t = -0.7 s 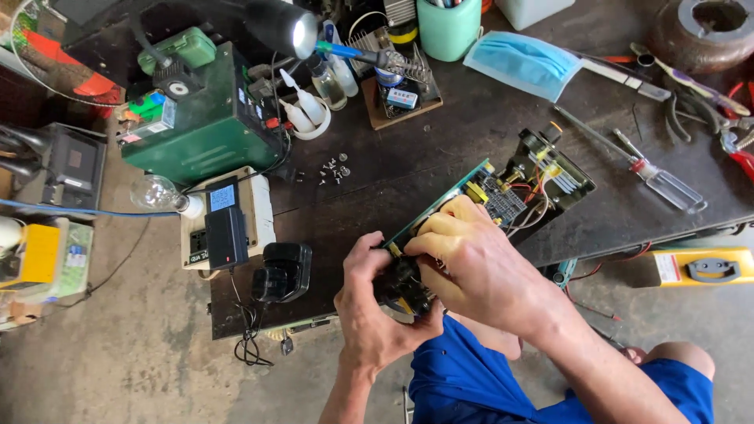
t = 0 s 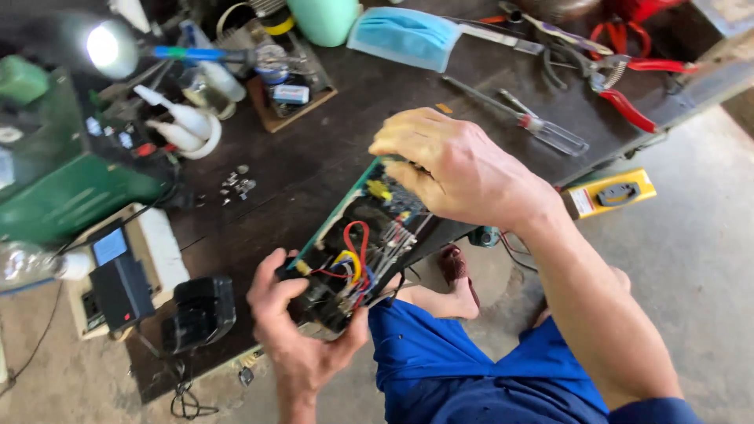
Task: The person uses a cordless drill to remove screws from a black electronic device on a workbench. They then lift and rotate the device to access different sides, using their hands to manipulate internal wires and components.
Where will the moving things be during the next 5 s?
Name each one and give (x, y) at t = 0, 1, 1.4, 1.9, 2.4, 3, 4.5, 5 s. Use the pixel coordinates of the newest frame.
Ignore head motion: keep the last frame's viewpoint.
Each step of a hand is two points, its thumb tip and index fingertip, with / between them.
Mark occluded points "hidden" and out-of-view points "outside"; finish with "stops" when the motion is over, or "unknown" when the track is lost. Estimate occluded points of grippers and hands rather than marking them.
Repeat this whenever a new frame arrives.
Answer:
opened electronic device with green circuit board: (359, 241) (393, 217) (390, 204) (386, 202) stops
left hand: (361, 310)/(296, 281) (353, 167)/(335, 193) (345, 157)/(321, 190) (344, 165)/(334, 181) (342, 165)/(343, 181) (347, 160)/(347, 180) (357, 159)/(363, 170) (352, 162)/(358, 173)
right hand: (389, 168)/(379, 150) (465, 146)/(448, 129) (465, 144)/(449, 125) (467, 145)/(447, 128) (468, 146)/(442, 131) (440, 194)/(445, 149) (472, 154)/(448, 112) (479, 140)/(472, 87)

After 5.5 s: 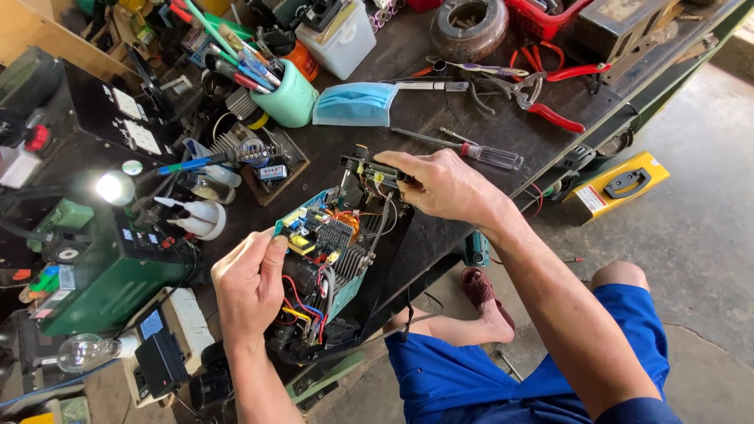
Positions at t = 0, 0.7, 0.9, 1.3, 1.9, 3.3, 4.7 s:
opened electronic device with green circuit board: (320, 257) (309, 235) (306, 232) (280, 233) (312, 239) (319, 232) (330, 248)
black front panel with orange knob: (377, 173) (369, 175) (365, 175) (354, 171) stops
left hand: (278, 240)/(290, 245) (245, 223)/(263, 230) (237, 233)/(256, 254) (212, 245)/(233, 268) (206, 277)/(214, 240) (273, 313)/(291, 290) (321, 318)/(265, 280)
right hand: (402, 182)/(374, 156) (403, 190)/(373, 163) (399, 197)/(377, 165) (328, 273)/(340, 210) (327, 235)/(321, 228) (349, 240)/(341, 227) (341, 265)/(332, 247)

